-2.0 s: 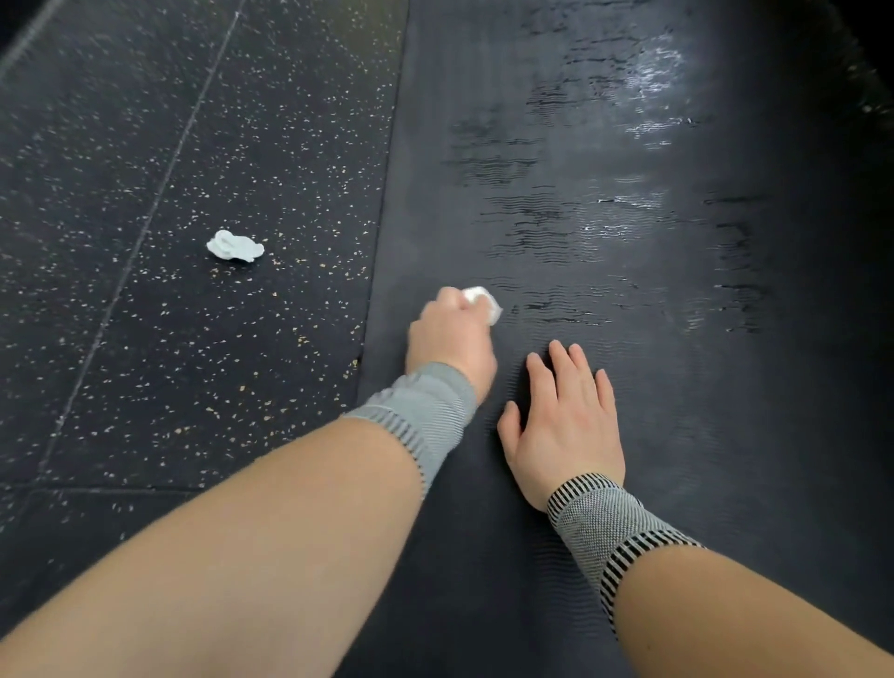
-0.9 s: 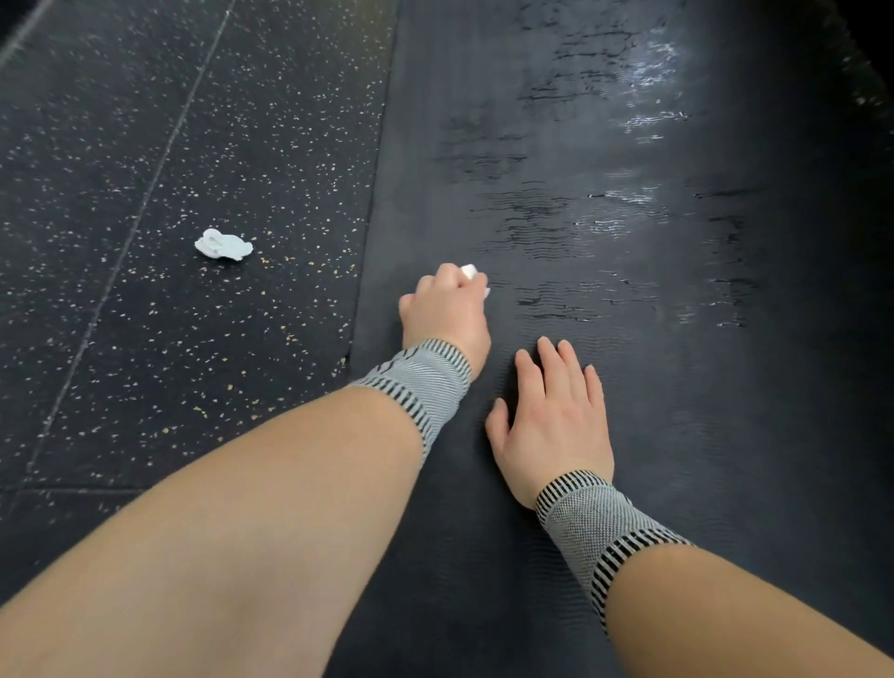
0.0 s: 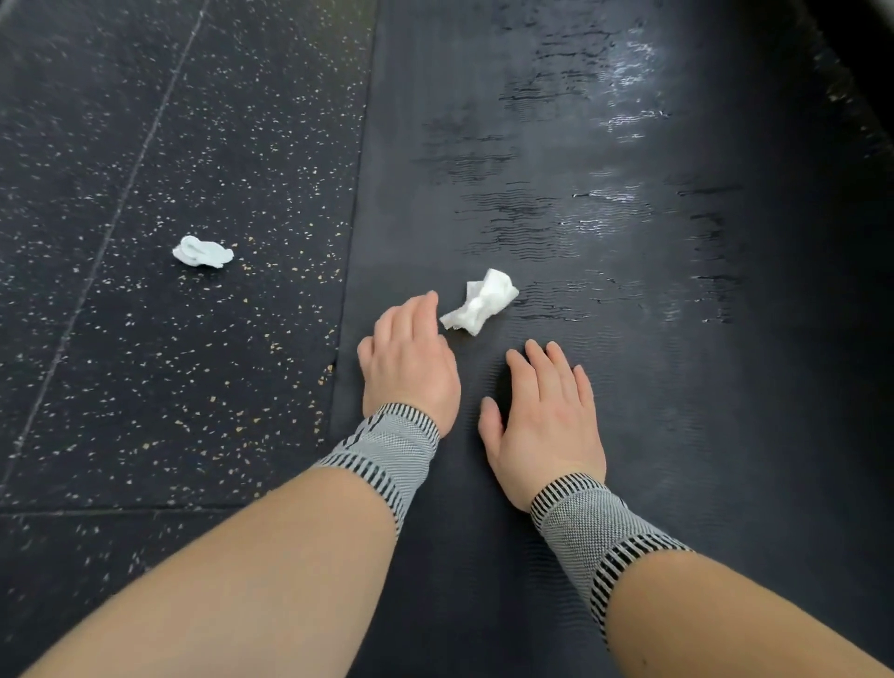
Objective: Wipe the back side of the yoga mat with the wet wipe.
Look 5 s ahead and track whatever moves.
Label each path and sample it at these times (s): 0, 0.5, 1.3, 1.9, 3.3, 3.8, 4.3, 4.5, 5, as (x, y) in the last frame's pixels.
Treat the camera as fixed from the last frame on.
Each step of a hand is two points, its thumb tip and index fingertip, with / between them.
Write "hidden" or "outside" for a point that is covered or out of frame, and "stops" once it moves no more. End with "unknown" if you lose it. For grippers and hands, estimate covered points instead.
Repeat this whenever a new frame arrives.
white wet wipe: (481, 302) (466, 300) (510, 329) (523, 294) (685, 272) (665, 316) (650, 320) (650, 298) (734, 273)
left hand: (431, 333)/(421, 285) (430, 334)/(434, 286) (440, 338)/(446, 292) (459, 333)/(452, 293) (545, 312)/(543, 270) stops
right hand: (490, 400)/(516, 364) (475, 298)/(468, 288) (535, 350)/(518, 325) (539, 302)/(528, 285) (696, 297)/(693, 272) (680, 340)/(657, 319) (659, 347)/(649, 322) (666, 313)/(649, 294) (742, 293)/(742, 268)

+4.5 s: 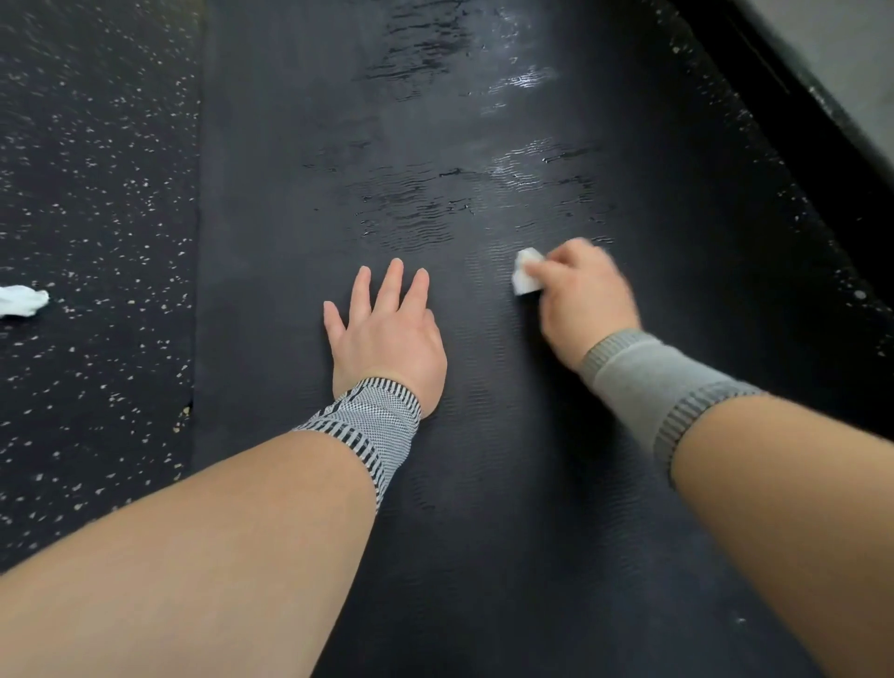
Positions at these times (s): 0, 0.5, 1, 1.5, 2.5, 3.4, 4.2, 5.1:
white wet wipe: (527, 271) (604, 233) (640, 236) (659, 228) (614, 231) (607, 208) (646, 192) (572, 211)
left hand: (420, 304)/(416, 261) (420, 303)/(415, 260) (504, 272)/(498, 207) (541, 297)/(510, 215) (544, 286)/(521, 212) (528, 262)/(522, 160) (530, 265)/(524, 164) (526, 270)/(516, 167)
right hand: (544, 285)/(528, 267) (614, 252)/(613, 227) (652, 255)/(645, 231) (670, 244)/(655, 229) (629, 257)/(615, 233) (614, 223)/(608, 208) (657, 203)/(649, 191) (589, 232)/(572, 211)

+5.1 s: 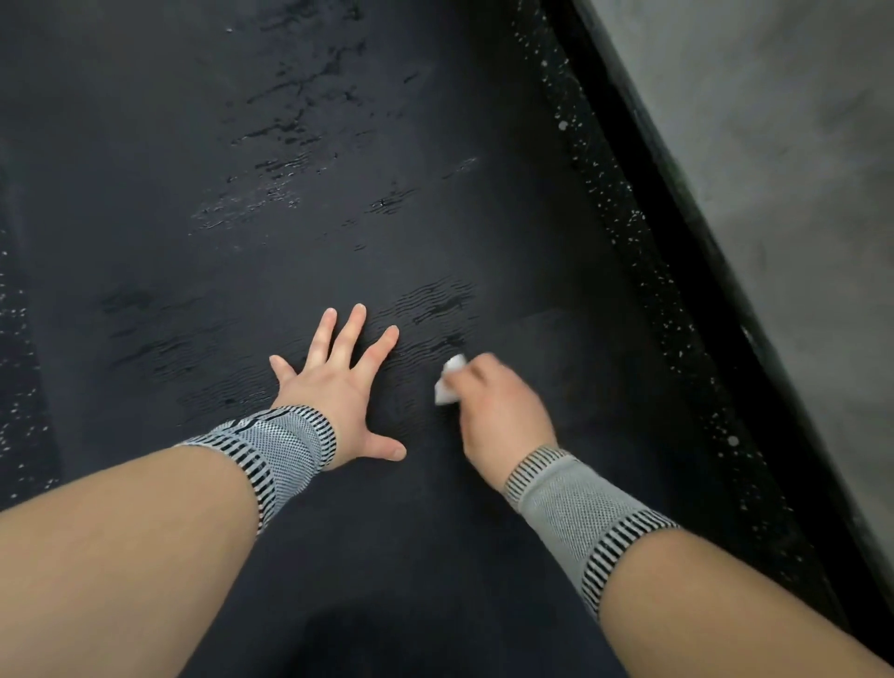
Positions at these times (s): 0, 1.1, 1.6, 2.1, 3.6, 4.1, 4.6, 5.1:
white wet wipe: (448, 380) (538, 304) (505, 280) (562, 285) (369, 419) (305, 434) (290, 405) (291, 379)
left hand: (405, 456)/(389, 325) (407, 451)/(395, 321) (407, 454)/(394, 322) (405, 455)/(391, 322) (284, 482)/(239, 365) (270, 491)/(238, 363) stops
right hand: (466, 406)/(448, 380) (544, 321)/(550, 298) (507, 300)/(504, 279) (560, 311)/(565, 283) (367, 438)/(364, 410) (310, 453)/(297, 427) (304, 422)/(294, 394) (308, 395)/(296, 368)

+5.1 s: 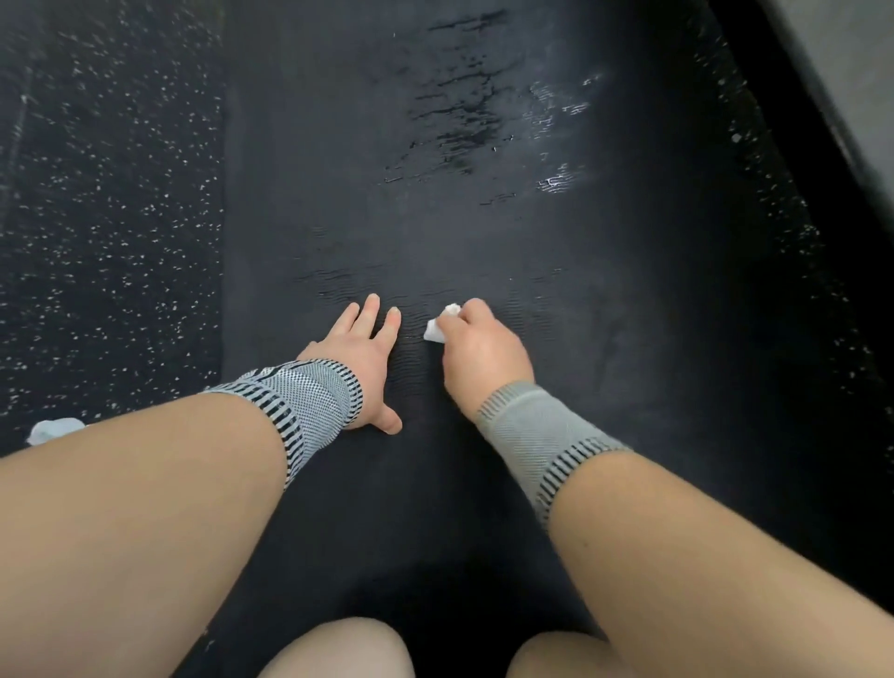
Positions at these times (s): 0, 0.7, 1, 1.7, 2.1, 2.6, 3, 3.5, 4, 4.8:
white wet wipe: (440, 324) (582, 280) (420, 302) (524, 329) (478, 369) (375, 371) (401, 341) (366, 327) (312, 352) (257, 317)
left hand: (397, 429)/(391, 303) (399, 429)/(393, 304) (399, 428)/(392, 303) (401, 426)/(393, 302) (318, 451)/(277, 345) (313, 461)/(282, 341) (314, 461)/(282, 341) (314, 460)/(281, 342) (331, 362)/(307, 327) (262, 308)/(250, 338)
right hand: (454, 342)/(445, 317) (589, 292)/(592, 271) (435, 319)/(421, 289) (528, 344)/(530, 322) (481, 381)/(485, 361) (369, 382)/(372, 363) (400, 348)/(405, 335) (366, 337)/(365, 323) (420, 359)/(426, 329) (418, 365)/(422, 332)

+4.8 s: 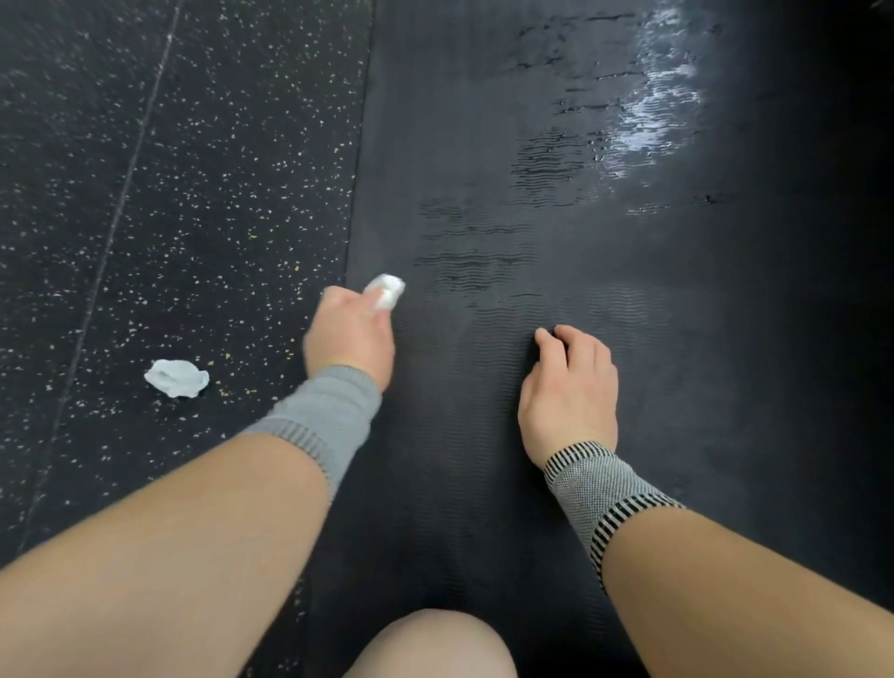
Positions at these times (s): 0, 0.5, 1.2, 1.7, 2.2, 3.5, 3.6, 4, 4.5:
white wet wipe: (386, 291) (371, 261) (409, 246) (389, 287) (378, 295) (538, 247) (473, 233) (567, 292) (582, 303)
left hand: (395, 283)/(372, 311) (371, 272)/(369, 270) (405, 266)/(409, 253) (387, 297)/(381, 289) (378, 301)/(372, 308) (527, 258)/(537, 244) (463, 245)/(474, 224) (556, 301)/(566, 280) (578, 312)/(586, 293)
right hand: (542, 369)/(549, 335) (539, 370)/(549, 332) (539, 370)/(548, 332) (539, 372)/(549, 333) (537, 374)/(548, 335) (636, 372)/(634, 341) (636, 372)/(634, 342) (637, 372)/(638, 344) (639, 374)/(643, 346)

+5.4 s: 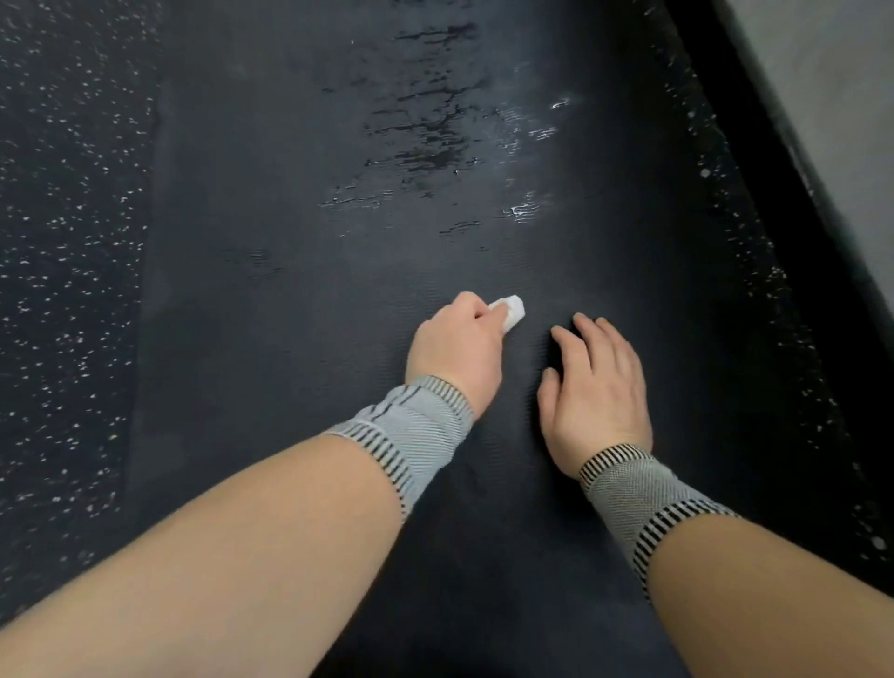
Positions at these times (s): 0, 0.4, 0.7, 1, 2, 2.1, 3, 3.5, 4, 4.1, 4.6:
white wet wipe: (507, 312) (537, 345) (478, 256) (499, 253) (611, 236) (673, 281) (604, 261) (689, 214) (678, 207) (590, 216) (577, 213)
left hand: (490, 323)/(497, 299) (523, 355)/(532, 329) (457, 268)/(465, 250) (478, 259)/(480, 243) (596, 242)/(598, 226) (664, 285)/(676, 267) (489, 291)/(495, 183) (479, 293)/(488, 188) (486, 288)/(496, 187) (488, 289)/(498, 186) (495, 283)/(509, 184)
right hand: (551, 368)/(565, 333) (554, 368)/(570, 331) (555, 366)/(571, 332) (558, 366)/(570, 331) (652, 349)/(694, 304) (655, 350)/(699, 304) (612, 264)/(618, 260) (701, 217)/(704, 219) (685, 214)/(687, 216) (598, 229)/(598, 228) (589, 228)/(588, 220)

